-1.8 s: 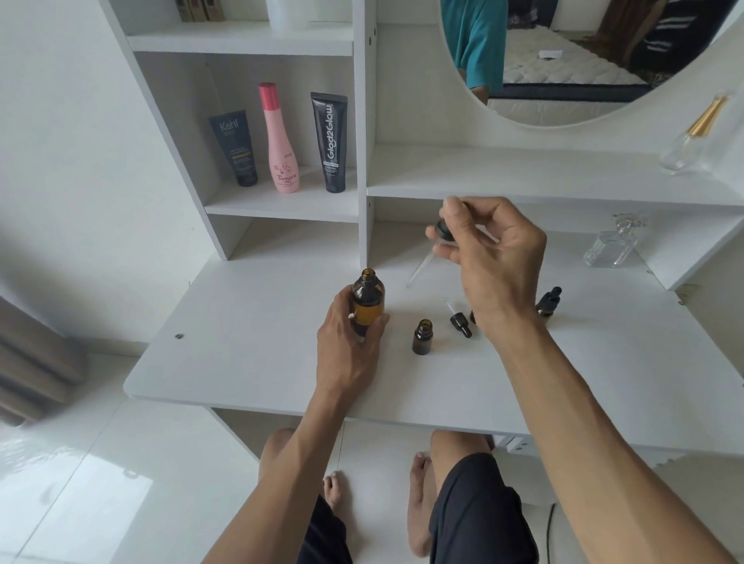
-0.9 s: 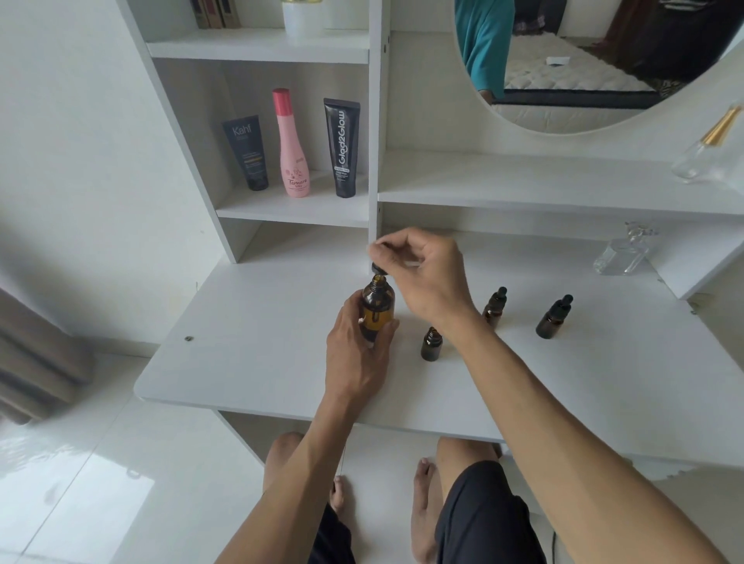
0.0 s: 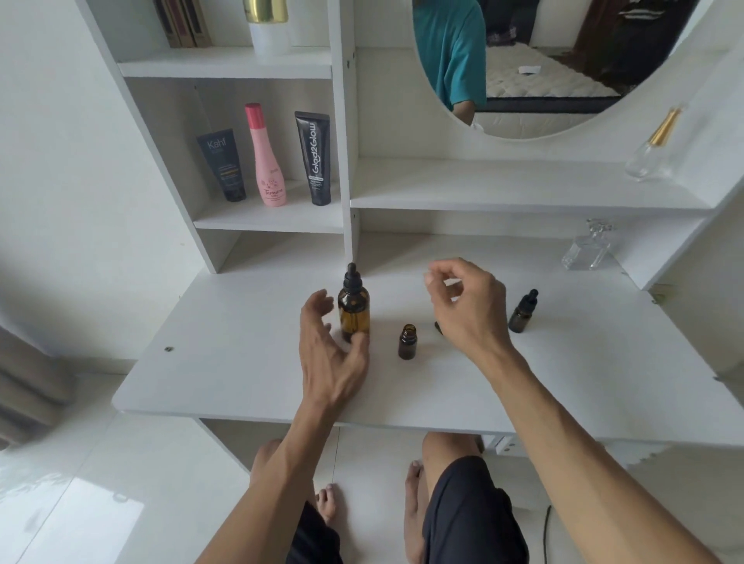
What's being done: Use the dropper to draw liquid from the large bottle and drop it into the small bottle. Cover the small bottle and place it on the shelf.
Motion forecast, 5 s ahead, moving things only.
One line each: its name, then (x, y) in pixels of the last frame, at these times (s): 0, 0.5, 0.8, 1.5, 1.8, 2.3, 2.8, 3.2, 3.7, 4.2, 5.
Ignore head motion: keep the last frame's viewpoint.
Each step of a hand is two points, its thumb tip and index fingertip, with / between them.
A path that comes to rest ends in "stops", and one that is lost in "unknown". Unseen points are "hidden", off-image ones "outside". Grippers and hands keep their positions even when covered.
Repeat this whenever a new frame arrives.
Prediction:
small amber glass bottle: (407, 343) (407, 343) (407, 341) (408, 340) (406, 338) (404, 343) (403, 343) (405, 343) (404, 343) (415, 339) (429, 178)
small black dropper cap: (438, 327) (446, 328) (444, 327) (438, 308) (416, 316) (412, 325) (412, 325) (413, 325) (412, 326) (421, 318) (440, 141)
left hand: (362, 327)/(326, 291) (422, 351)/(396, 315) (424, 345)/(405, 326) (422, 345)/(406, 340) (423, 344)/(408, 345) (421, 341)/(407, 345) (421, 343)/(406, 342) (421, 344)/(407, 348) (418, 345)/(404, 349) (422, 350)/(408, 341) (430, 318)/(413, 289)
right hand: (431, 275)/(430, 271) (432, 329)/(437, 310) (432, 326)/(437, 313) (427, 315)/(417, 306) (411, 330)/(400, 311) (404, 334)/(405, 321) (408, 335)/(400, 315) (404, 335)/(401, 312) (404, 333)/(402, 316) (409, 330)/(414, 320) (425, 151)/(432, 134)

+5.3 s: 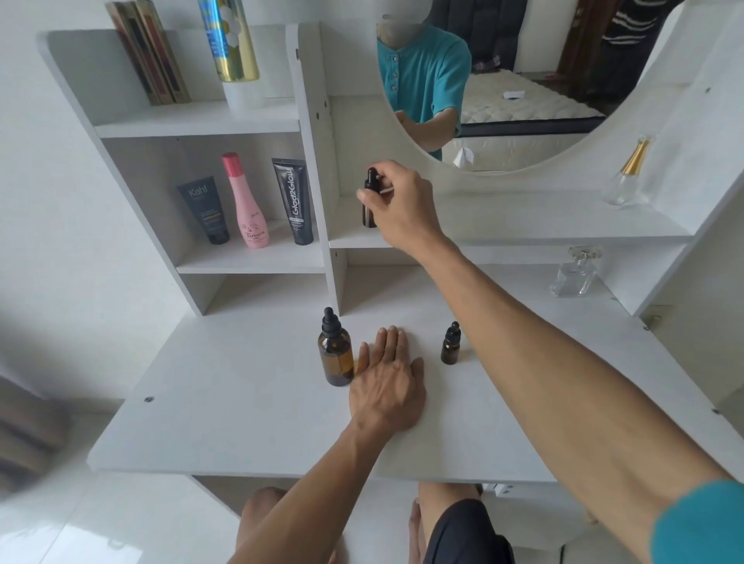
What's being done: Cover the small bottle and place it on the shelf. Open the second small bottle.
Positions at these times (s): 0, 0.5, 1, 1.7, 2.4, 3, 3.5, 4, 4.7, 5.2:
small amber glass bottle: (450, 351) (450, 351) (450, 351) (450, 351) (445, 351) (405, 388) stops
small black dropper cap: (453, 333) (453, 333) (453, 333) (453, 333) (454, 330) (409, 370) (405, 374) (405, 374) (405, 372) (422, 336)
left hand: (414, 356)/(397, 325) (414, 356)/(397, 325) (415, 355)/(397, 325) (415, 358)/(398, 328) (417, 363)/(402, 334) (414, 396)/(409, 380) (411, 392)/(404, 386) (408, 392)/(404, 386) (407, 394)/(403, 389) (419, 394)/(406, 386)
right hand: (365, 191)/(369, 182) (360, 197)/(364, 181) (356, 201)/(364, 185) (438, 286)/(443, 262) (445, 333)/(446, 321) (399, 374)/(401, 355) (397, 377)/(403, 362) (400, 381)/(398, 359) (401, 381)/(397, 353) (412, 345)/(414, 327)

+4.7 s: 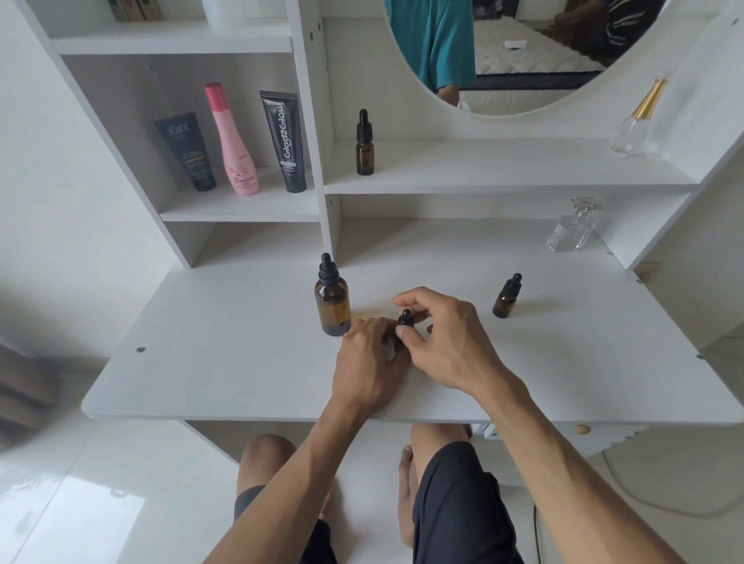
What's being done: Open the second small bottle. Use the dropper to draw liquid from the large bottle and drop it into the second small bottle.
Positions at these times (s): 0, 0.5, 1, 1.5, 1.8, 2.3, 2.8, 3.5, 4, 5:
large glass dropper with black cap: (328, 269) (328, 269) (328, 269) (328, 269) (328, 269) (328, 269) (328, 269) (328, 269) (327, 266) (324, 240)
small black dropper cap: (405, 319) (425, 280) (447, 312) (443, 315) (442, 316) (438, 320) stops
left hand: (405, 342)/(401, 338) (417, 342)/(404, 335) (417, 342)/(402, 332) (417, 342)/(401, 331) (417, 342)/(402, 333) (417, 343)/(402, 332) (419, 345)/(400, 331) (349, 322)/(310, 307) (347, 307)/(324, 279) (349, 308)/(324, 281)
right hand: (400, 329)/(396, 301) (413, 291)/(415, 273) (437, 313)/(440, 305) (433, 319)/(440, 299) (430, 320)/(440, 295) (423, 326)/(440, 292) (419, 329)/(440, 291) (343, 276)/(351, 251) (320, 264)/(323, 262) (317, 213)/(317, 224)

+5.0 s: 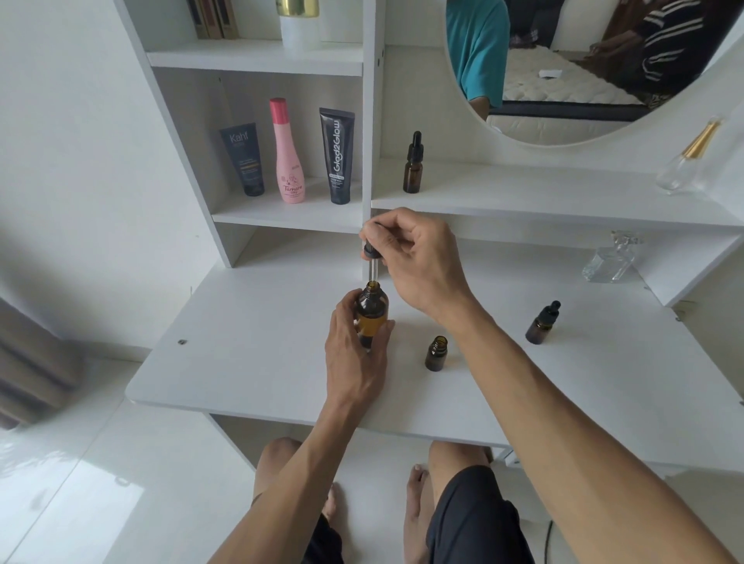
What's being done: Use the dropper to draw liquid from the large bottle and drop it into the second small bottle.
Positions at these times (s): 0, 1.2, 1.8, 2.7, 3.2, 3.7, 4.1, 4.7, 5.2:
large glass dropper with black cap: (373, 252) (384, 240) (437, 240) (469, 285) (467, 288) (466, 288) (464, 289) (458, 251) (392, 226)
right hand: (370, 227)/(368, 237) (386, 213)/(383, 218) (449, 211)/(440, 217) (482, 260)/(473, 265) (478, 262)/(470, 271) (476, 262)/(469, 273) (474, 261)/(467, 274) (470, 220)/(464, 225) (396, 194)/(391, 203)

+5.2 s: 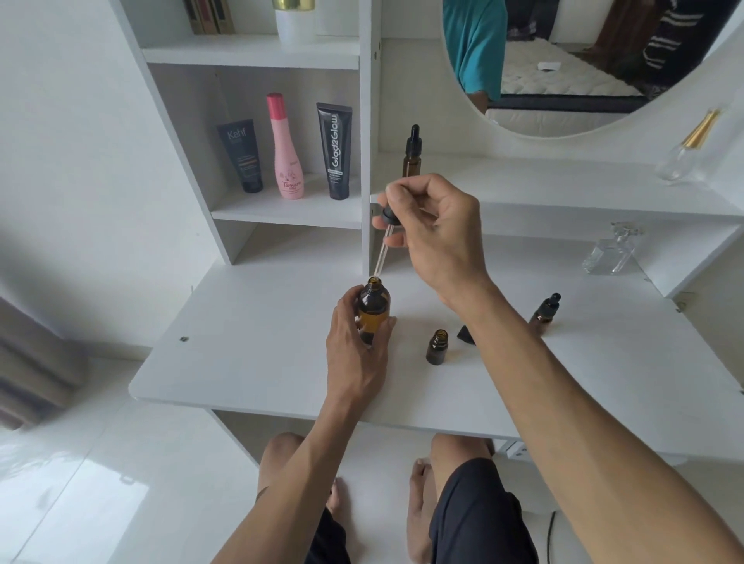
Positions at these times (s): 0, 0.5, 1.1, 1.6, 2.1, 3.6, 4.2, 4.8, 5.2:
large glass dropper with black cap: (391, 220) (378, 240) (373, 268) (373, 270) (388, 234) (472, 277) (466, 281) (462, 283) (459, 282)
right hand: (395, 187)/(390, 196) (376, 212)/(376, 223) (369, 245)/(371, 256) (368, 248)/(370, 257) (390, 205)/(389, 211) (479, 248)/(474, 255) (471, 251)/(466, 261) (467, 252)/(463, 266) (463, 254)/(459, 267)

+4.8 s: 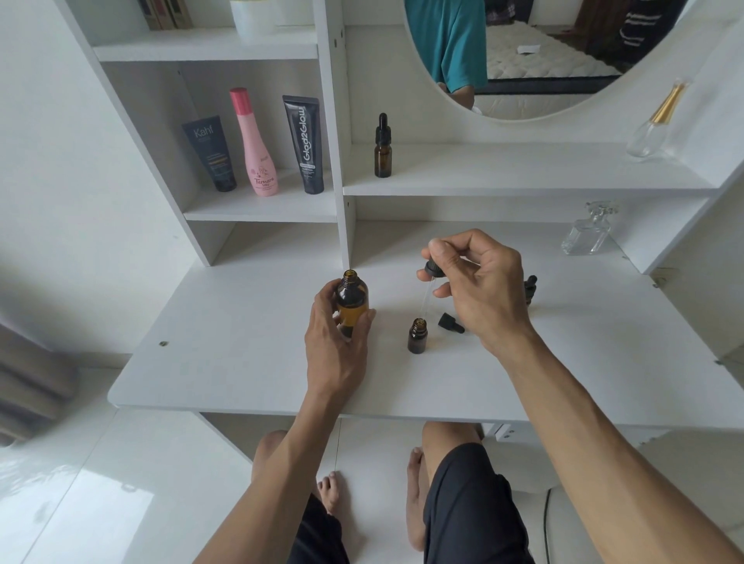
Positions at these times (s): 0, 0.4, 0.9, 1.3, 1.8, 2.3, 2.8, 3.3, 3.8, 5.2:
large glass dropper with black cap: (435, 270) (432, 270) (430, 270) (430, 271) (393, 220) (359, 219) (349, 241) (348, 257) (349, 257) (437, 251)
right hand: (437, 239)/(434, 253) (434, 241)/(432, 255) (431, 242)/(430, 254) (429, 243)/(429, 255) (399, 188)/(396, 193) (359, 188)/(360, 196) (340, 214)/(347, 229) (339, 235)/(347, 248) (342, 233)/(347, 243) (443, 221)/(440, 227)

